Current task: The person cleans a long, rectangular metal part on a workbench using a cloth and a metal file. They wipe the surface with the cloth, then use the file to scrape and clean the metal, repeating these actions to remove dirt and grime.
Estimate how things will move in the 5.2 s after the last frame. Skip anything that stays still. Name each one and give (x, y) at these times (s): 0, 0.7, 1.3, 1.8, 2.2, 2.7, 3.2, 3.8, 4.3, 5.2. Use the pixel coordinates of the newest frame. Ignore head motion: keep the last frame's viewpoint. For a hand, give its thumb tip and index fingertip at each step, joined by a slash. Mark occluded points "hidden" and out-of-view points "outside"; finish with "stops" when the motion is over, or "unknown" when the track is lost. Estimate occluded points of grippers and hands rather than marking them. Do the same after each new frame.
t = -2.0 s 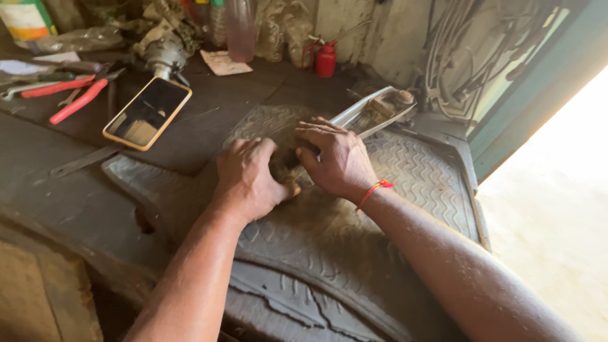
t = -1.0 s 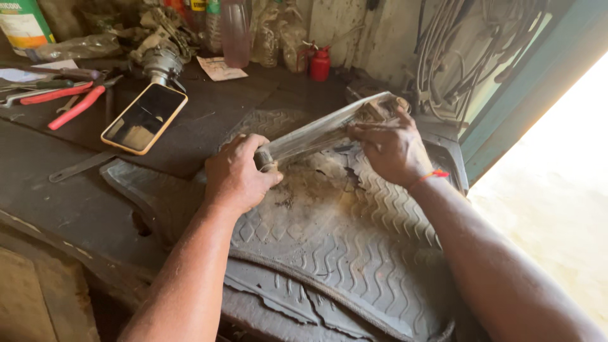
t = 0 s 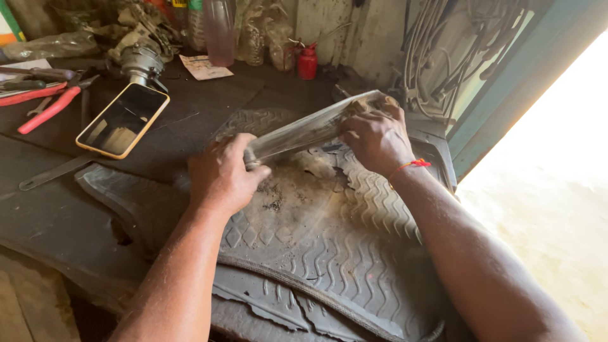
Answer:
long metal channel arm: (315, 131) (310, 139) (309, 144) (307, 143) (309, 143) (312, 143) (303, 146) (313, 145) (314, 146) (320, 148)
folded brown abrasive cloth: (361, 111) (421, 98) (340, 114) (353, 109) (348, 105) (357, 97) (308, 128) (338, 113) (342, 108) (390, 112)
left hand: (267, 171)/(255, 143) (231, 168)/(233, 143) (268, 172)/(244, 147) (270, 169)/(244, 145) (270, 170)/(244, 147) (271, 172)/(245, 147) (273, 174)/(250, 149) (271, 176)/(252, 153) (273, 176)/(255, 154) (275, 173)/(261, 139)
right hand: (343, 140)/(343, 130) (431, 88)/(432, 88) (334, 128)/(328, 112) (320, 129)/(363, 91) (335, 121)/(346, 105) (361, 105)/(363, 93) (311, 139)/(306, 139) (334, 122)/(329, 113) (338, 119)/(335, 107) (389, 112)/(386, 111)

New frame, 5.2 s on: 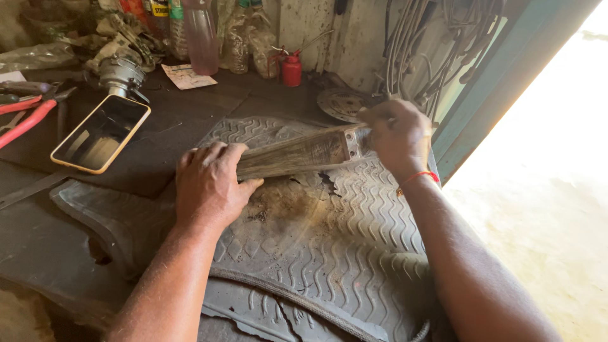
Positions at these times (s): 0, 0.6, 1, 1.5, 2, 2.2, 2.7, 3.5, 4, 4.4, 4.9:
folded brown abrasive cloth: (372, 116) (374, 137) (365, 137) (352, 137) (337, 158) (320, 159) (330, 144) (323, 152) (310, 161) hidden hidden
left hand: (258, 182)/(242, 147) (261, 181)/(249, 145) (259, 183)/(249, 149) (259, 183)/(247, 145) (260, 181)/(247, 144) (261, 180)/(246, 144) (263, 179)/(246, 146) (262, 182)/(246, 150) (261, 180)/(247, 150) (246, 170)/(247, 146) (258, 180)/(243, 148)
right hand: (371, 116)/(368, 115) (371, 141)/(375, 141) (367, 151)/(374, 152) (360, 138)/(349, 138) (355, 166)/(334, 153) (325, 167)/(308, 151) (319, 145)/(316, 138) (321, 161)/(326, 151) (312, 165)/(305, 154) (228, 229)/(236, 173) (242, 229)/(243, 159)

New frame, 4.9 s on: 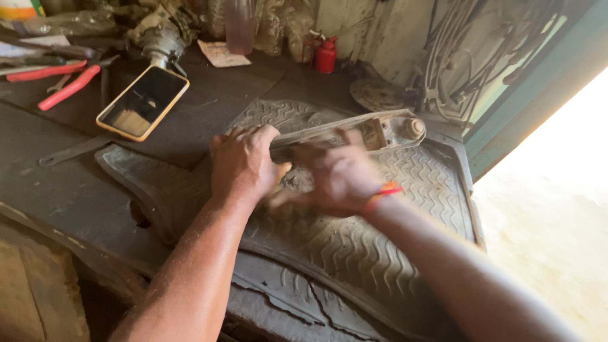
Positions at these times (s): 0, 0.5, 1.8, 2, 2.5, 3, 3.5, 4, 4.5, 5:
long metal channel arm: (334, 134) (337, 129) (344, 157) (328, 149) (330, 148) (340, 153) (334, 149) (331, 155) stops
folded brown abrasive cloth: hidden hidden hidden hidden hidden hidden hidden hidden (365, 156) (351, 160)
left hand: (287, 166)/(276, 134) (285, 167)/(273, 138) (254, 137)/(264, 127) (243, 135)/(251, 121) (237, 133)/(249, 119) (243, 134)/(254, 121) (240, 133)/(253, 119) (239, 135)/(251, 120) (241, 131)/(252, 123) (242, 132)/(254, 127)
right hand: (275, 211)/(279, 144) (273, 198)/(286, 147) (282, 204)/(266, 166) (321, 180)/(318, 164) (309, 191)/(293, 159) (282, 201)/(266, 164) (300, 197)/(287, 161) (339, 181)/(338, 159) (344, 190)/(359, 155) (352, 180)/(363, 146)

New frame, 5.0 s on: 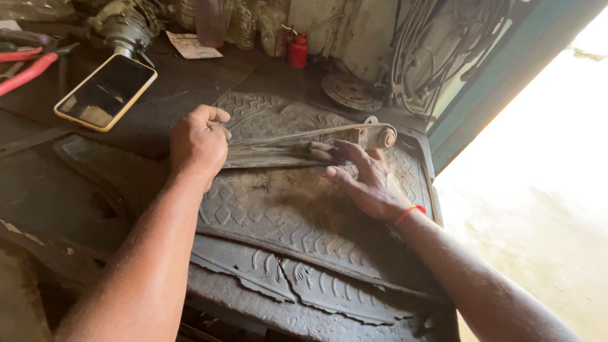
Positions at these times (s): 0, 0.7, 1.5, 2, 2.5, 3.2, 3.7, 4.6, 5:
long metal channel arm: (306, 147) (309, 149) (306, 148) (313, 146) (305, 144) (299, 150) (301, 116) stops
folded brown abrasive cloth: (325, 152) (318, 155) (309, 155) (322, 155) (334, 155) (338, 149) (335, 183) (317, 193) (388, 120)
left hand: (213, 126)/(226, 120) (217, 127)/(231, 122) (229, 126)/(237, 112) (223, 106)/(235, 105) (222, 102)/(232, 106) (257, 143)/(248, 124) (229, 116)/(219, 119) (254, 148)/(230, 112) (246, 140)/(232, 114)
right hand: (326, 172)/(337, 138) (330, 180)/(325, 159) (309, 185)/(303, 152) (217, 216)/(228, 155) (335, 173)/(325, 153) (345, 139)/(343, 125) (343, 171)/(345, 153) (343, 172)/(345, 158) (388, 137)/(387, 136)

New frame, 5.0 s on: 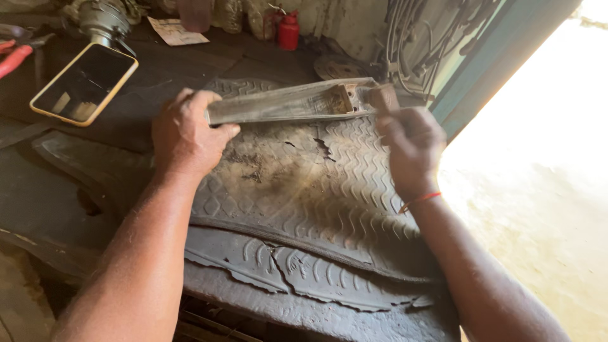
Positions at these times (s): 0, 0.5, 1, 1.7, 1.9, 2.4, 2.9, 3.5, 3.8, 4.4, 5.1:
long metal channel arm: (295, 105) (316, 116) (322, 123) (301, 132) (299, 132) (292, 98) (271, 90) (275, 97) (269, 99) (287, 99) (299, 123)
folded brown abrasive cloth: (384, 101) (345, 150) (348, 154) (342, 154) stops
thin flat metal file: hidden hidden hidden hidden hidden hidden (322, 122) (317, 127) (329, 129) (372, 85) (355, 101)
left hand: (235, 130)/(217, 103) (248, 133)/(237, 108) (256, 148)/(241, 110) (222, 156)/(204, 105) (224, 157)/(212, 116) (228, 100)/(205, 108) (190, 84)/(187, 114) (207, 93)/(193, 112) (215, 104)/(192, 106) (238, 132)/(214, 98) (228, 148)/(230, 115)
right hand: (384, 119)/(383, 118) (366, 143)/(374, 142) (360, 145)/(369, 138) (369, 127)/(378, 113) (371, 128)/(381, 114) (395, 118)/(415, 104) (361, 142)/(358, 138) (339, 135)/(339, 131) (346, 131)/(350, 128) (362, 100)/(385, 107) (377, 98)/(380, 99)

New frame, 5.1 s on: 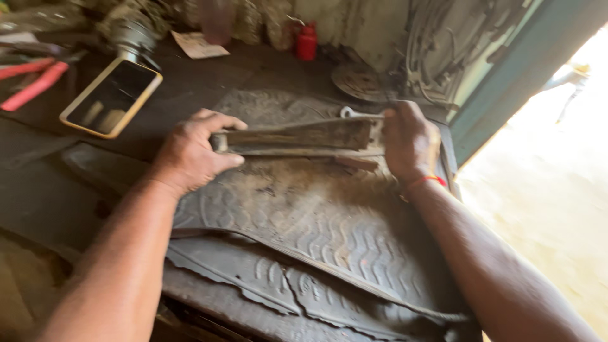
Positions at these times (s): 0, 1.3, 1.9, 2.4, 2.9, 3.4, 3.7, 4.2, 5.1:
long metal channel arm: (309, 138) (292, 148) (302, 147) (301, 147) (306, 146) stops
thin flat metal file: (366, 115) (291, 141) (316, 135) (317, 135) (330, 132) (345, 130) (348, 125) stops
left hand: (238, 163)/(240, 130) (238, 124)/(229, 133) (239, 124)/(230, 137) (236, 124)/(228, 139) (234, 123)/(225, 138) stops
right hand: (389, 112)/(392, 113) (279, 150)/(277, 140) (303, 146)/(301, 138) (299, 146)/(297, 137) (317, 145)/(313, 136) (334, 145)/(331, 137) (341, 138)/(339, 129) (343, 136)/(340, 129) (346, 133)/(343, 123)

